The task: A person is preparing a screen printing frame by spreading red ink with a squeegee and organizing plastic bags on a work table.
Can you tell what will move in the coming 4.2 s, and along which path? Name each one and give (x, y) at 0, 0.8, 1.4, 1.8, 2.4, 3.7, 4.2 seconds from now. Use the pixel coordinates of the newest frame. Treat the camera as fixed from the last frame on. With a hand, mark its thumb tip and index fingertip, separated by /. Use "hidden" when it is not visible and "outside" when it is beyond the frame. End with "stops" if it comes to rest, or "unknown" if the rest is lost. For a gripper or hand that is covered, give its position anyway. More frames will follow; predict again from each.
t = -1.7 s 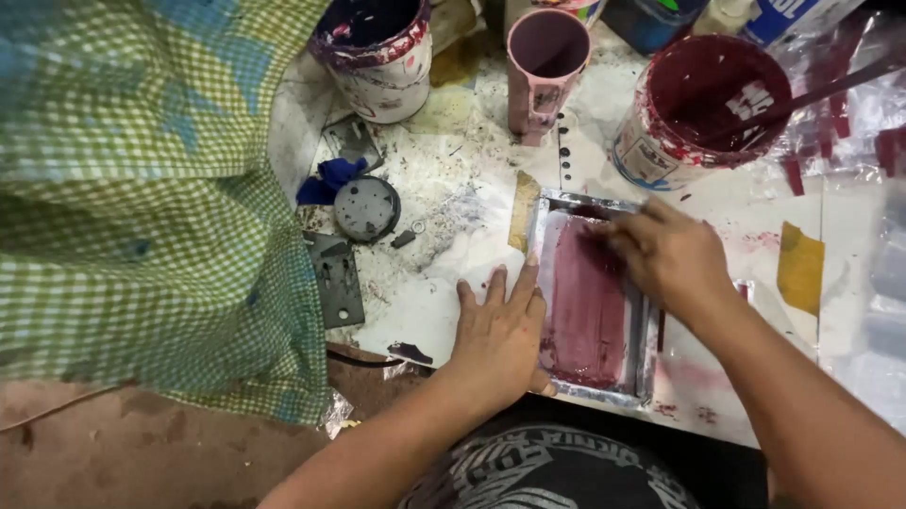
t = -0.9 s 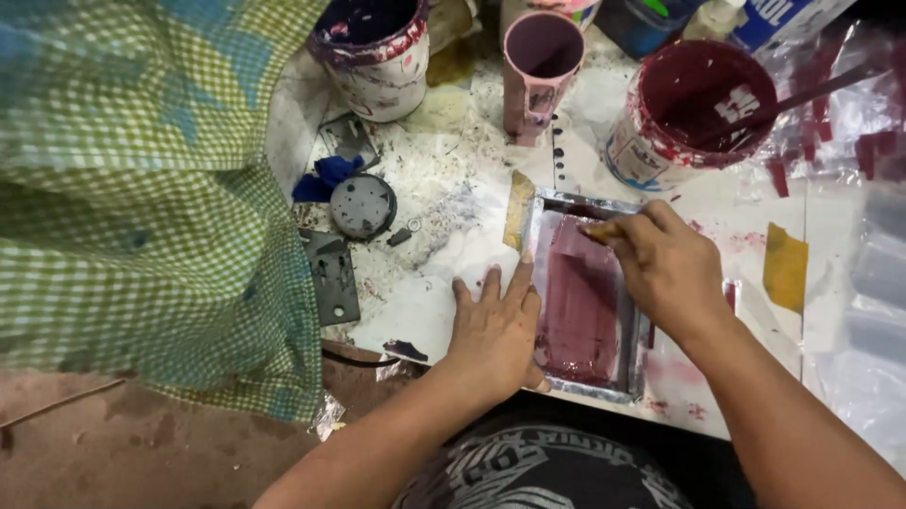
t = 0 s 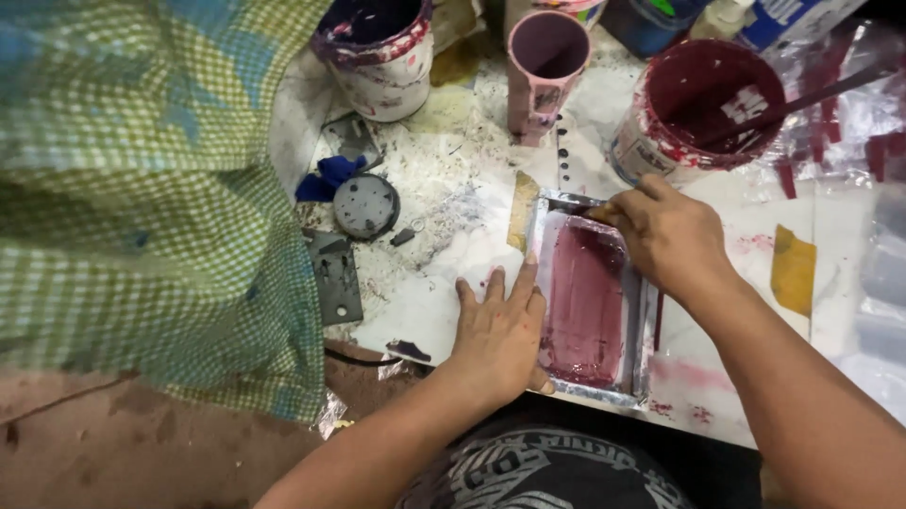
yellow squeegee: (602, 213) (607, 270) (599, 224) (596, 217) (576, 367) (599, 217) (575, 373)
right hand: (612, 217)/(615, 208) (613, 279)/(614, 264) (598, 230)/(600, 221) (602, 226)/(603, 216) (602, 388)/(583, 365) (605, 224)/(605, 219) (602, 389)/(586, 374)

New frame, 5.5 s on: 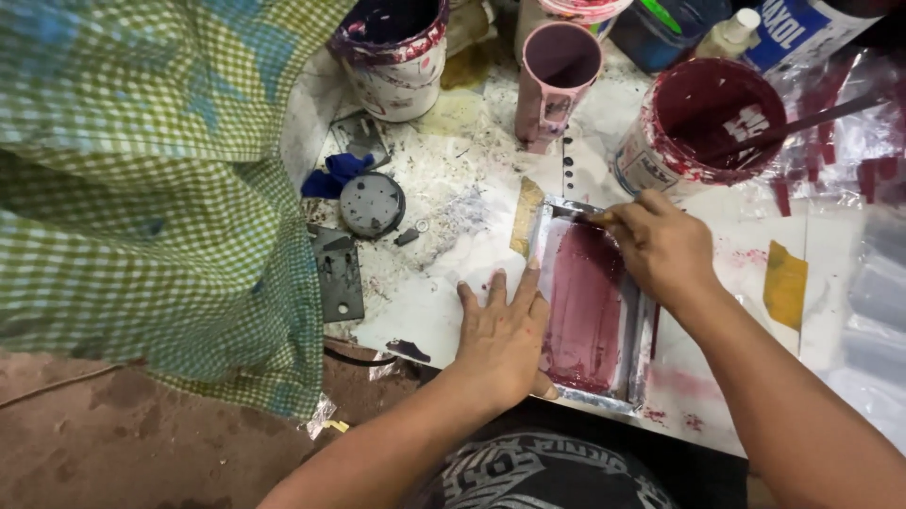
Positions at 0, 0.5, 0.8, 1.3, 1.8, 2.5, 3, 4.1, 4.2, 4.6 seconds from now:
yellow squeegee: (602, 218) (569, 378) (581, 379) (607, 227) (595, 235) (571, 372) (604, 240) (578, 301) (573, 362) (577, 385)
right hand: (608, 226)/(609, 216) (595, 391)/(587, 377) (588, 382)/(595, 386) (608, 241)/(609, 228) (599, 237)/(603, 227) (594, 389)/(577, 372) (607, 261)/(610, 249) (598, 320)/(583, 289) (600, 386)/(577, 348) (581, 400)/(581, 389)

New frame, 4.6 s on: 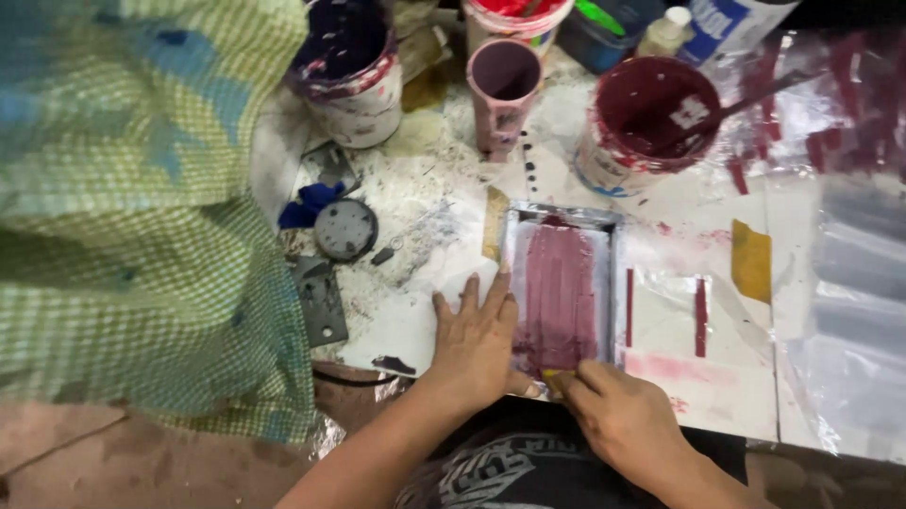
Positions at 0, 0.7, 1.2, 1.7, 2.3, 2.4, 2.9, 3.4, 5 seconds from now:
yellow squeegee: (552, 376) (381, 314) stops
metal screen printing frame: (561, 301) (560, 301) (557, 303) (555, 305) (554, 306) (517, 295) (375, 243) (390, 236) (383, 234)
left hand: (538, 392)/(510, 299) (528, 323)/(514, 291) (507, 300)/(483, 278) (520, 290)/(496, 292) (506, 288)/(493, 299) (470, 280)/(459, 288) (322, 236)/(301, 242) (336, 217)/(327, 225) (546, 284)/(536, 265)
right hand: (561, 391)/(561, 381) (753, 377)/(759, 354) (779, 370)/(782, 346) (762, 361)/(769, 346) (763, 358)/(769, 345) (760, 356)/(770, 341) (756, 362)/(772, 341) (749, 364)/(764, 348) unknown

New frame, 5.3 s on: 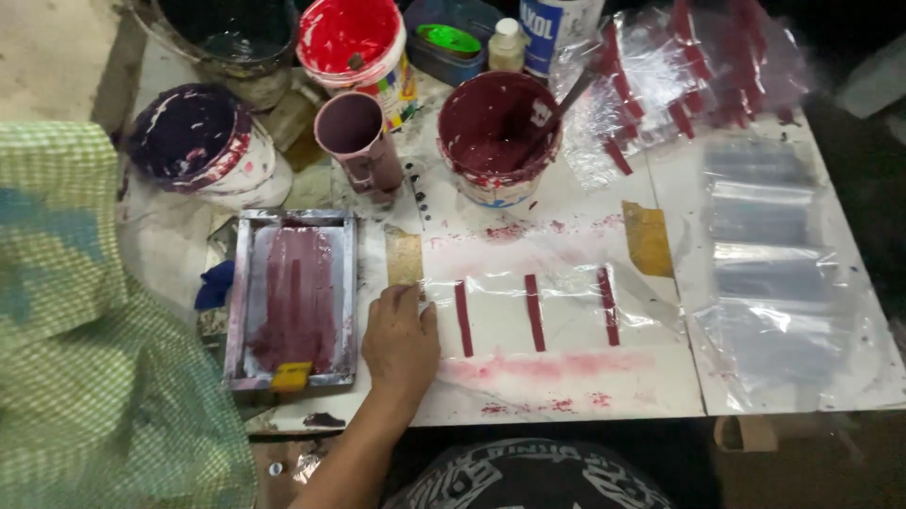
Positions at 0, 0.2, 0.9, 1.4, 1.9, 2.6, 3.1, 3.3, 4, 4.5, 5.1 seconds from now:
clear plastic bag strip with red stripes: (535, 312) (535, 312) (533, 305) (543, 304) (643, 250) (734, 142) (670, 52) (673, 49) (669, 74) stops
left hand: (429, 306)/(419, 292) (426, 305)/(415, 286) (421, 293)/(416, 297) (424, 299)/(419, 313) (500, 269)/(488, 282) (616, 179)/(631, 167) (641, 87)/(585, 66) (641, 87)/(583, 65) (622, 276)/(606, 226) (557, 346)/(548, 306) (761, 344)/(715, 280)
right hand: outside/(482, 499) (573, 431)/(560, 404) (685, 278)/(683, 272) (666, 279)/(666, 270) (828, 215)/(822, 213) outside outside outside (771, 337)/(782, 303) (790, 328)/(784, 318) (782, 327)/(782, 298)

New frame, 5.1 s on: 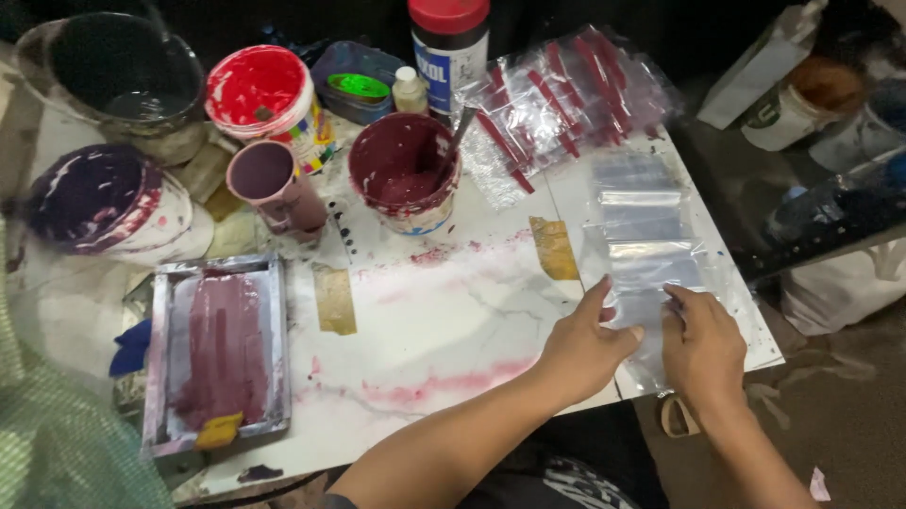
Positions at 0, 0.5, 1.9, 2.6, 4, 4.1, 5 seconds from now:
plain clear plastic bag strip: (648, 269) (649, 267) (640, 274) (657, 281) (512, 308) (486, 314) (467, 325)
left hand: (638, 328)/(605, 279) (665, 263)/(631, 253) (582, 233)/(581, 257) (650, 221)/(667, 229) (406, 304)/(391, 309) (382, 328)/(367, 333) (357, 362)/(360, 332)
right hand: (672, 315)/(668, 289) (658, 312)/(653, 300) (676, 298)/(669, 289) (663, 293)/(679, 258) (633, 322)/(624, 328) (609, 316)/(602, 320) (580, 314)/(585, 301)

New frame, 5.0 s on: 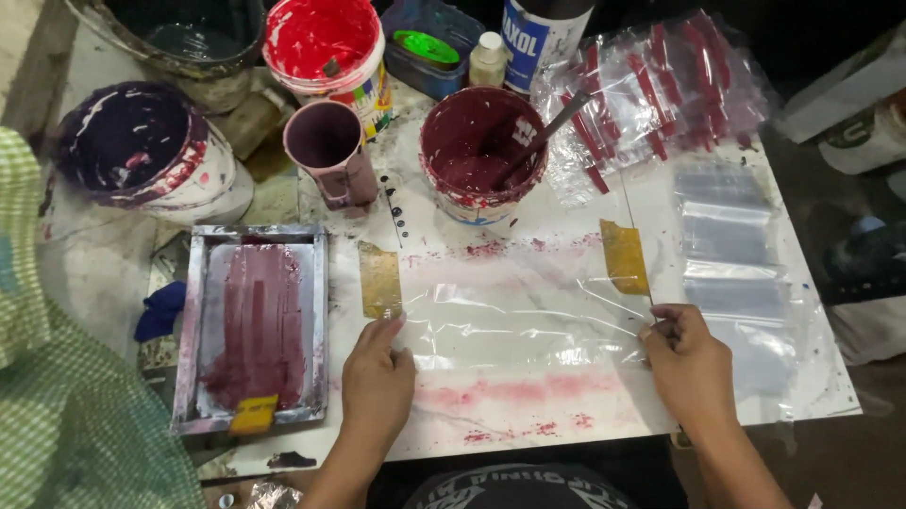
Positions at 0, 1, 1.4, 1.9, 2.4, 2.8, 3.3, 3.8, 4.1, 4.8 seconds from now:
plain clear plastic bag strip: (521, 325) (507, 332) (503, 330) (510, 335) stops
left hand: (400, 351)/(403, 318) (382, 372)/(382, 326) (380, 371)/(376, 328) (392, 355)/(367, 317) (456, 390)/(414, 339) (449, 395)/(411, 344) (446, 391)/(403, 345) (462, 395)/(423, 342) (462, 395)/(424, 340) (471, 391)/(434, 334)
right hand: (648, 330)/(652, 315) (631, 343)/(633, 324) (628, 335)/(617, 306) (626, 327)/(615, 298) (627, 331)/(618, 304) (625, 328)/(620, 304) (620, 329)/(615, 309) (617, 331)/(613, 305) (611, 334)/(609, 310) (611, 336)/(609, 310)

